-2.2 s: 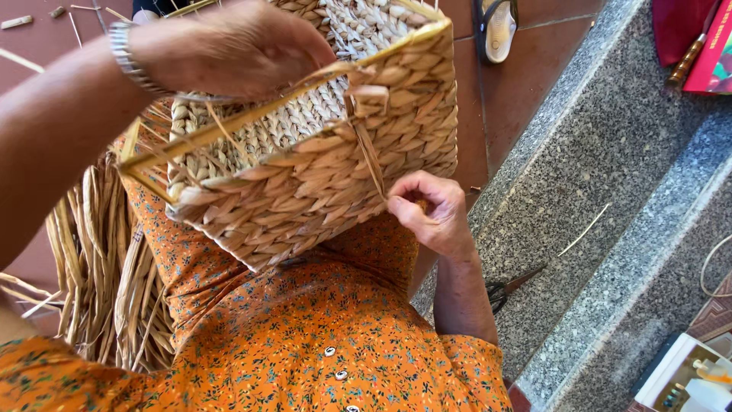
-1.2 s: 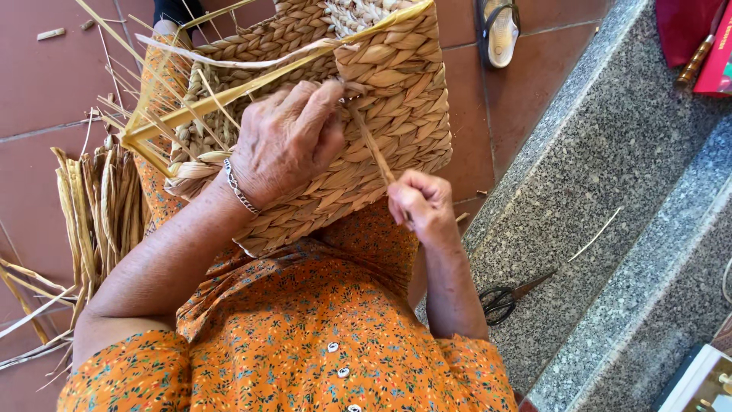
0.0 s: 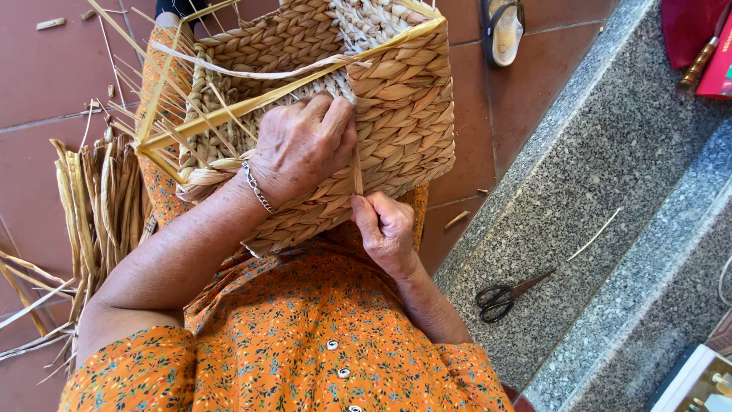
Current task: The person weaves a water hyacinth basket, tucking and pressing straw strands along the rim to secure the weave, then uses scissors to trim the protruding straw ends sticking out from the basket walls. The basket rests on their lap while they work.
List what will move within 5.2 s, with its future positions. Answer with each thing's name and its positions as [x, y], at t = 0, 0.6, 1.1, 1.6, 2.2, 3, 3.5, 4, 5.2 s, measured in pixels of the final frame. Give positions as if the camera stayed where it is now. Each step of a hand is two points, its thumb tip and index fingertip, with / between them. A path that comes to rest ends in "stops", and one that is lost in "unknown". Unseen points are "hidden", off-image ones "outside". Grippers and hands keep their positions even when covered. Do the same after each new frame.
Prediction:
flat tan straw strand: [357, 169] [352, 166] [346, 74] [307, 60] [363, 89] [327, 79] [331, 73] [328, 81] [330, 82]
left hand: [350, 121]/[338, 121] [340, 140]/[336, 113] [344, 92]/[331, 83] [259, 34]/[250, 13] [334, 79]/[334, 111] [315, 42]/[308, 48] [322, 53]/[325, 67] [332, 84]/[338, 81] [339, 97]/[355, 88]
right hand: [357, 198]/[363, 216] [353, 219]/[359, 220] [356, 134]/[355, 105] [323, 138]/[340, 94] [324, 145]/[352, 97] [328, 150]/[339, 117] [326, 154]/[337, 122] [326, 151]/[340, 120] [348, 124]/[348, 121]

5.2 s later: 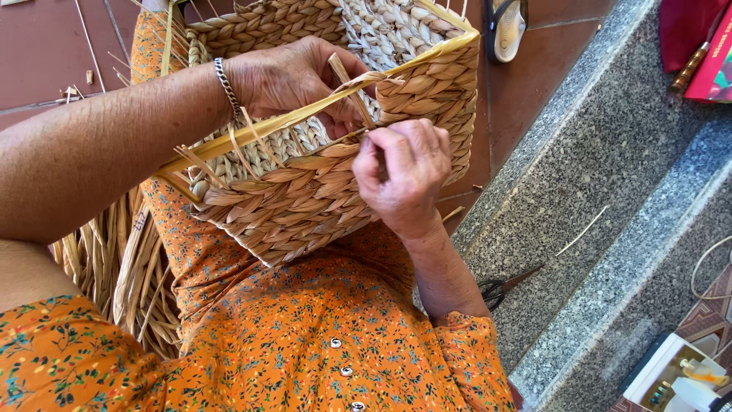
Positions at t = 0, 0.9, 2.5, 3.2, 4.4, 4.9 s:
woven water hyacinth basket: [327, 121] [331, 128] [320, 135] [326, 124] stops
flat tan straw strand: [355, 96] [377, 201] [347, 65] [338, 89] [347, 104] [352, 109]
left hand: [361, 111]/[376, 99] [310, 69]/[327, 54] [279, 36]/[275, 18] [336, 71]/[340, 83] [353, 116]/[360, 111] [352, 137]/[365, 121]
right hand: [374, 143]/[376, 142] [404, 270]/[411, 265] [341, 159]/[357, 119] [346, 166]/[371, 135] [351, 167]/[359, 146] [351, 170]/[360, 149]

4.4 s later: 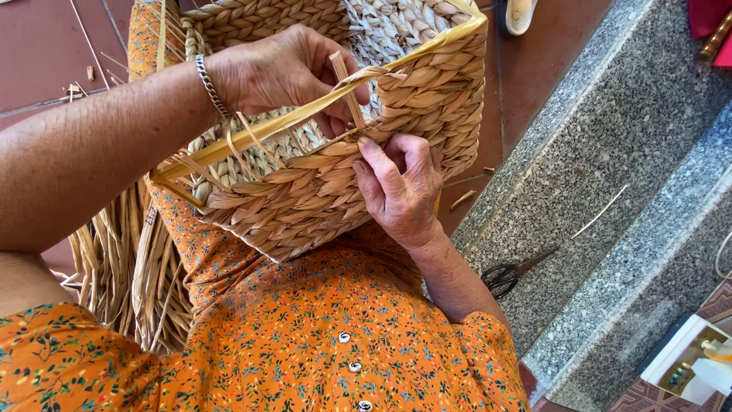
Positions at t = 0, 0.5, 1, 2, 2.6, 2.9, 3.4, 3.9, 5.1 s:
flat tan straw strand: [349, 94] [354, 99] [354, 105] [351, 194] [327, 130] [326, 103] [348, 108] [328, 92] [343, 109]
left hand: [356, 106]/[363, 101] [356, 128]/[369, 111] [360, 119]/[377, 108] [333, 220]/[364, 177] [310, 129]/[284, 134] [294, 76]/[272, 70] [323, 128]/[347, 108] [316, 64]/[324, 91] [329, 87]/[328, 88]
right hand: [356, 160]/[363, 139] [356, 164]/[364, 142] [363, 148]/[380, 136] [364, 236]/[367, 226] [369, 143]/[365, 135] [352, 149]/[349, 121] [318, 161]/[346, 119] [337, 168]/[355, 131] [328, 175]/[334, 148]

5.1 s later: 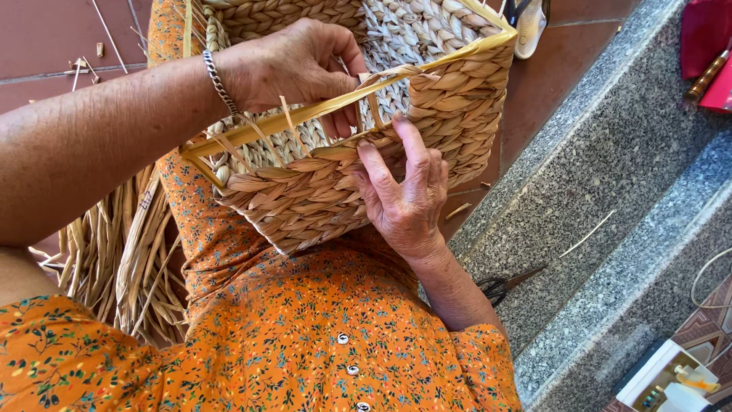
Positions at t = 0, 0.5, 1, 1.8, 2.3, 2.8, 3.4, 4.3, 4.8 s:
flat tan straw strand: [373, 105] [371, 106] [364, 108] [370, 158] [377, 196] [357, 185] [363, 116] [348, 85] [354, 104]
left hand: [361, 83]/[359, 85] [363, 102]/[355, 93] [354, 130]/[364, 117] [350, 110]/[362, 90] [334, 202]/[369, 166] [340, 217]/[370, 182] [351, 96]/[333, 90] [348, 84]/[348, 92] [334, 99]/[350, 75]
right hand: [351, 168]/[363, 142] [355, 166]/[364, 143] [357, 166]/[362, 144] [379, 185]/[392, 188] [381, 233]/[397, 230] [375, 130]/[376, 119] [381, 140]/[379, 131] [357, 148]/[374, 118] [362, 158]/[359, 141]

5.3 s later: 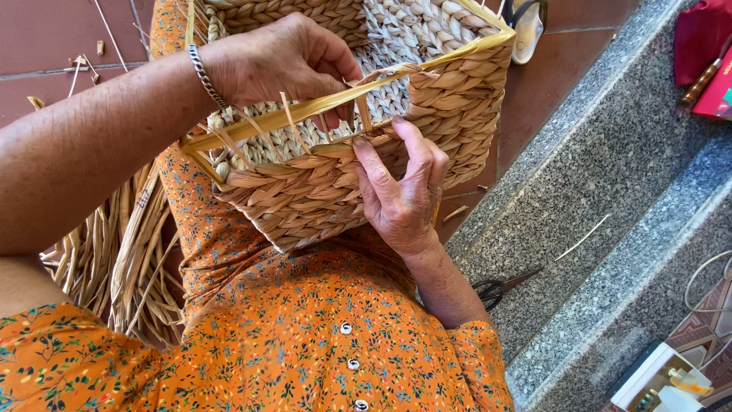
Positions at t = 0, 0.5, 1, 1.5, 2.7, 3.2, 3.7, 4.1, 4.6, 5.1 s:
flat tan straw strand: [364, 110] [357, 115] [356, 149] [361, 163] [356, 155] [339, 139] [345, 105] [347, 116] [344, 115] [352, 115]
left hand: [349, 94]/[359, 93] [349, 120]/[357, 109] [341, 109]/[371, 88] [332, 211]/[360, 172] [336, 218]/[357, 189] [308, 151]/[307, 137] [301, 15]/[305, 14] [350, 108]/[367, 108] [329, 93]/[340, 87] [337, 103]/[345, 92]
right hand: [360, 161]/[358, 140] [357, 159]/[357, 142] [357, 160]/[368, 159] [362, 217]/[376, 212] [367, 127]/[363, 119] [376, 135]/[376, 128] [352, 149]/[355, 123] [346, 147]/[355, 118] [349, 161]/[353, 141] [354, 163]/[354, 141]

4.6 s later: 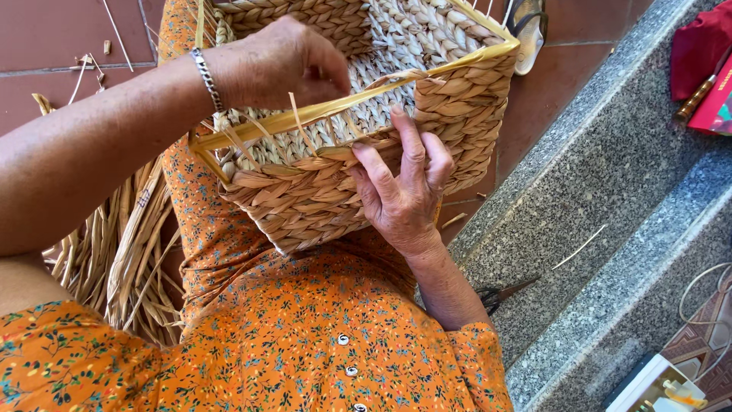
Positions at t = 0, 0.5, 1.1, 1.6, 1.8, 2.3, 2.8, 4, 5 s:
flat tan straw strand: [350, 119] [358, 119] [364, 124] [361, 127] [361, 130] [354, 172] [348, 160] [348, 131] [336, 129]
left hand: [336, 97]/[347, 92] [343, 108]/[352, 97] [356, 120]/[360, 114] [355, 130]/[365, 125] [352, 138]/[362, 134] [325, 53]/[329, 44] [320, 208]/[348, 174] [344, 124]/[361, 120] [320, 148]/[323, 139]
right hand: [354, 164]/[359, 145] [359, 166]/[360, 145] [358, 170]/[359, 147] [358, 168]/[365, 150] [357, 155]/[371, 145] [348, 202]/[362, 203] [342, 197]/[360, 184] [330, 159]/[356, 127] [344, 172]/[338, 153]

